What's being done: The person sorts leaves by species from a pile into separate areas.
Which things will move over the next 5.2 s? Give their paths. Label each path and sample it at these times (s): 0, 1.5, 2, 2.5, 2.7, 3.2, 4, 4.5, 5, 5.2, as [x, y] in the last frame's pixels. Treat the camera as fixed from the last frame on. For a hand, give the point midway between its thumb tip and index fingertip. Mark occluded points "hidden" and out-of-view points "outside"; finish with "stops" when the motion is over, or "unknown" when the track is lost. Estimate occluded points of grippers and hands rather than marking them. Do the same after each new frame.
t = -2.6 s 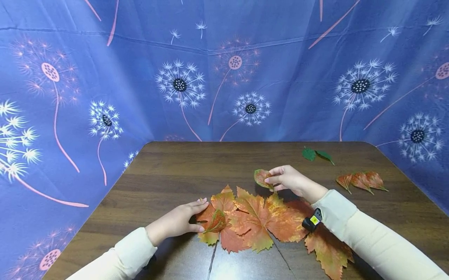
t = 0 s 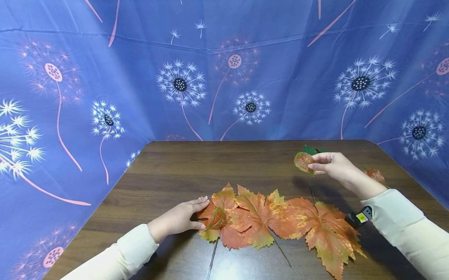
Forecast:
small orange-green oval leaf: [304, 162] [328, 174] [330, 176] stops
right hand: [312, 165] [340, 174] unknown

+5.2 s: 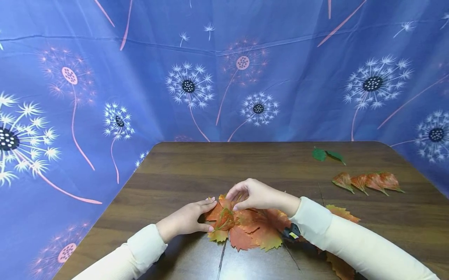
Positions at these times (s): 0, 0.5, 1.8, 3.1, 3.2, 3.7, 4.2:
small orange-green oval leaf: [224, 220] [224, 219] [225, 225] [243, 206] [245, 203] [256, 191] [276, 181]
right hand: [234, 206] [237, 216] [232, 223] [252, 204] [254, 200] [268, 188] [289, 181]

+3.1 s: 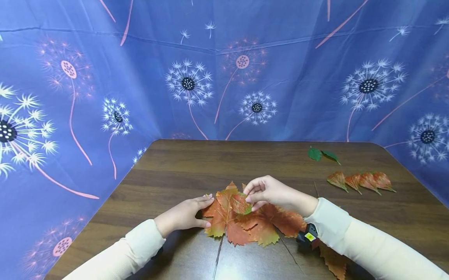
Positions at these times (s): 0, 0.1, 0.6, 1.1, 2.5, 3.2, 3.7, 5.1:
small orange-green oval leaf: [241, 203] [242, 200] [254, 188] [273, 179] [324, 174] stops
large orange maple leaf: [333, 254] [333, 254] [333, 254] [333, 254] [333, 254] [333, 254] [333, 254] [330, 233]
right hand: [250, 201] [252, 198] [266, 186] [286, 179] [336, 174] [338, 181] [340, 178] [333, 217]

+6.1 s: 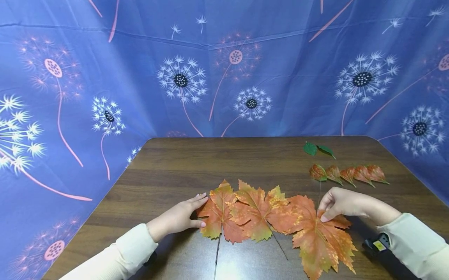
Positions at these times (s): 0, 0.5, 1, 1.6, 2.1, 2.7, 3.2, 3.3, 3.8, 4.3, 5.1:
large orange maple leaf: [318, 229] [317, 225] [320, 205] [298, 180] [278, 162] [266, 152] [264, 154] [263, 154] [259, 156] stops
right hand: [327, 221] [332, 216] [339, 199] [318, 176] [299, 157] [286, 150] [284, 150] [284, 150] [280, 151] [283, 152] [265, 178]

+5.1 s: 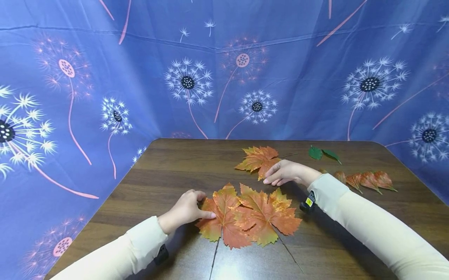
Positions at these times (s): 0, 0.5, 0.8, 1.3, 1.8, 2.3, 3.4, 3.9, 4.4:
large orange-yellow maple leaf: [267, 215] [265, 218] [264, 219] [264, 221] [264, 222] [258, 215] [250, 194] [247, 177] [242, 161]
large orange-green maple leaf: [224, 217] [224, 218] [223, 218] [223, 216] [223, 219] [220, 213] [207, 197] [201, 182] [197, 166]
left hand: [215, 209] [215, 212] [214, 216] [215, 218] [211, 217] [211, 211] [199, 196] [193, 182] [189, 168]
right hand: [270, 181] [266, 204] [266, 205] [268, 211] [266, 209] [264, 201] [261, 178] [260, 164] [257, 151]

